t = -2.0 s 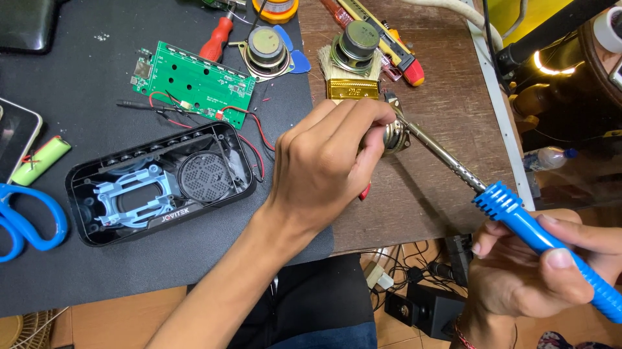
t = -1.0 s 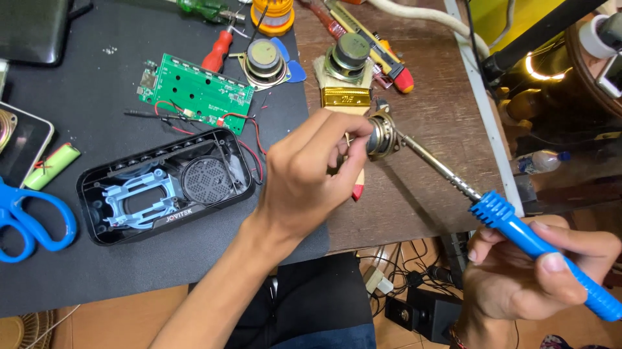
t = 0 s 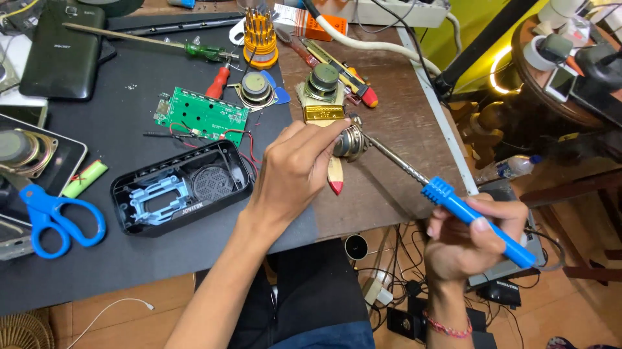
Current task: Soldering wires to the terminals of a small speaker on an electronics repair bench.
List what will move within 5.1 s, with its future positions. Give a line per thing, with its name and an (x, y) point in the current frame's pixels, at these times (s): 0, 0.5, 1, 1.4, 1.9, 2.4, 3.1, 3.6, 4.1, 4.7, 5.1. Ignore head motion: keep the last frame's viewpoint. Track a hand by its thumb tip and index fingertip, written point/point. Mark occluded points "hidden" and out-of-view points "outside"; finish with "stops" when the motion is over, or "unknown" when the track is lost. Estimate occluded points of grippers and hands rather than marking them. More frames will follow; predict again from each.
blue soldering iron: (447, 197) (438, 199) (447, 206) (448, 202) (443, 201) (442, 202) (435, 208) (429, 210) stops
thin solder wire: hidden (335, 157) (340, 153) (344, 147) (347, 151) stops
left hand: (331, 139)/(346, 122) (335, 155)/(340, 156) (336, 156)/(342, 154) (335, 152)/(341, 153) (337, 157)/(344, 157) (339, 156)/(344, 157) (336, 156)/(341, 157) (337, 156)/(342, 156) (337, 156)/(343, 158) (338, 154)/(344, 155) (337, 153)/(344, 152)
right hand: (478, 217)/(474, 210) (475, 217)/(466, 205) (478, 227)/(472, 215) (482, 220)/(475, 213) (478, 216)/(470, 212) (477, 217)/(470, 213) (465, 228)/(468, 219) (455, 236)/(461, 224) (457, 236)/(464, 224) (452, 237)/(460, 227) (448, 239)/(460, 228)

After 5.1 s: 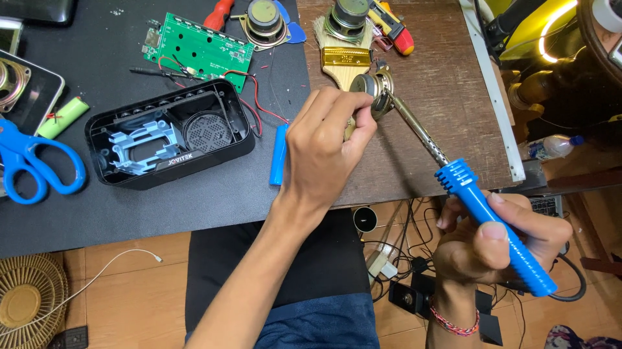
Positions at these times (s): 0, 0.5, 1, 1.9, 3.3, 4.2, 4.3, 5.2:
blue soldering iron: (462, 184) (459, 185) (458, 185) (458, 191) stops
left hand: (358, 103)/(366, 102) (362, 104)/(371, 95) (352, 104)/(371, 88) (355, 102)/(370, 93) (339, 103)/(354, 95) (354, 112)/(356, 102) (356, 112)/(356, 102) (345, 108)/(354, 99)
right hand: (491, 221)/(504, 209) (489, 222)/(503, 208) (487, 221)/(500, 209) (487, 226)/(500, 213) (480, 230)/(495, 219) (481, 231)/(498, 218) stops

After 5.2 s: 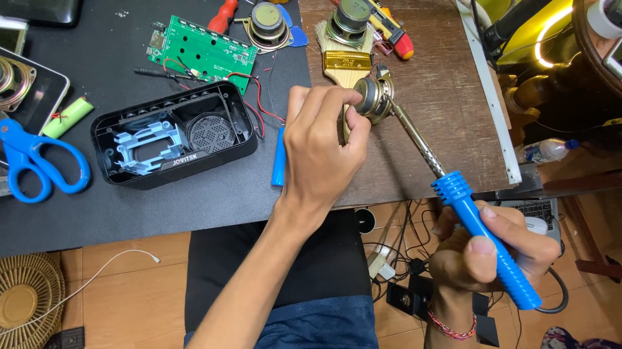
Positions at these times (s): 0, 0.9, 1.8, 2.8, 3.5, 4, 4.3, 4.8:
blue soldering iron: (457, 196) (465, 200) (469, 186) (476, 180) (464, 187) (465, 187) (465, 187) (463, 175)
thin solder wire: hidden hidden hidden (348, 124) (390, 109) (394, 109) (395, 113) (392, 115)
left hand: (347, 111)/(356, 103) (344, 110)/(368, 98) (364, 120)/(376, 108) (330, 124)/(330, 129) (381, 108)/(377, 113) (385, 108)/(379, 119) (385, 108)/(379, 117) (384, 114)/(375, 126)
right hand: (482, 231)/(497, 219) (491, 239)/(506, 226) (503, 222)/(507, 206) (509, 212)/(508, 199) (492, 221)/(491, 206) (492, 220)/(489, 207) (491, 222)/(491, 207) (491, 207)/(487, 193)

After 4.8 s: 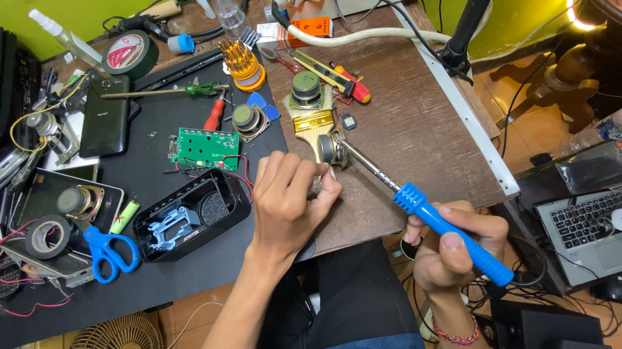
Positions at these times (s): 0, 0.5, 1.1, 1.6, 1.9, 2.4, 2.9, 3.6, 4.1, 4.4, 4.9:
blue soldering iron: (416, 203) (424, 208) stops
thin solder wire: (329, 166) (332, 166) hidden hidden hidden hidden (306, 176) stops
left hand: (323, 167)/(316, 178) (322, 165)/(320, 182) (324, 168)/(325, 166) (323, 172)/(324, 173) (319, 170)/(322, 171) (321, 168)/(324, 168) (316, 171)/(321, 171) (316, 168)/(318, 170) stops
right hand: (446, 230)/(447, 214) (455, 238)/(457, 220) (456, 239)/(455, 221) (458, 238)/(458, 219) (456, 237)/(457, 219) (455, 237)/(456, 219) (459, 236)/(458, 220) (461, 235)/(463, 218) stops

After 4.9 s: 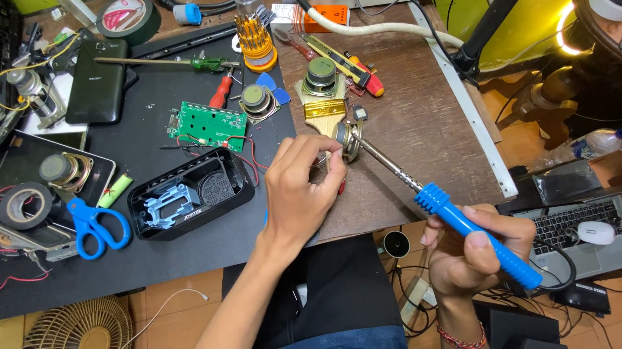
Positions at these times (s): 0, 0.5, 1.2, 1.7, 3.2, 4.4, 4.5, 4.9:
thin solder wire: (325, 159) (325, 159) hidden hidden hidden (331, 151) stops
left hand: (333, 153)/(336, 154) (334, 152)/(338, 151) (335, 150)/(337, 150) (335, 150)/(337, 150) (316, 160)/(322, 147) (322, 156)/(324, 156) stops

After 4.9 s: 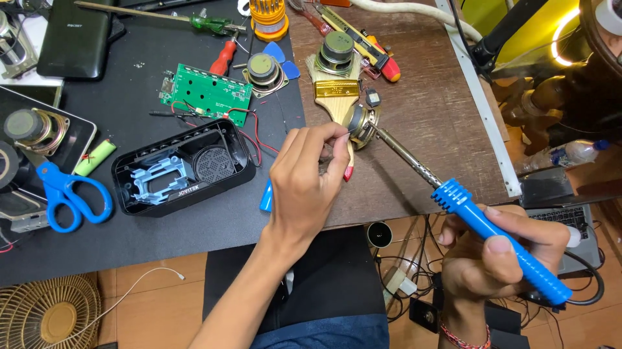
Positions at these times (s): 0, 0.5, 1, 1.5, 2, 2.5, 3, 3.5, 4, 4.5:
blue soldering iron: (458, 202) (455, 202) (455, 202) (455, 203) (455, 202) (459, 202) (469, 191) (484, 133) (480, 139) (479, 140)
left hand: (340, 137)/(343, 139) (341, 137)/(344, 138) (339, 136)/(344, 136) (343, 136)/(345, 134) (344, 137)/(346, 134) (341, 135)/(344, 132) (319, 130)/(327, 127) (328, 139)/(338, 111) (344, 150)/(353, 108) (355, 137)/(361, 91)
right hand: (493, 234)/(498, 217) (490, 233)/(497, 213) (490, 233)/(497, 217) (492, 232)/(495, 216) (489, 234)/(495, 218) (495, 236)/(501, 217) (518, 214)/(508, 203) (545, 141)/(518, 135) (543, 144)/(517, 136) (540, 147)/(513, 138)

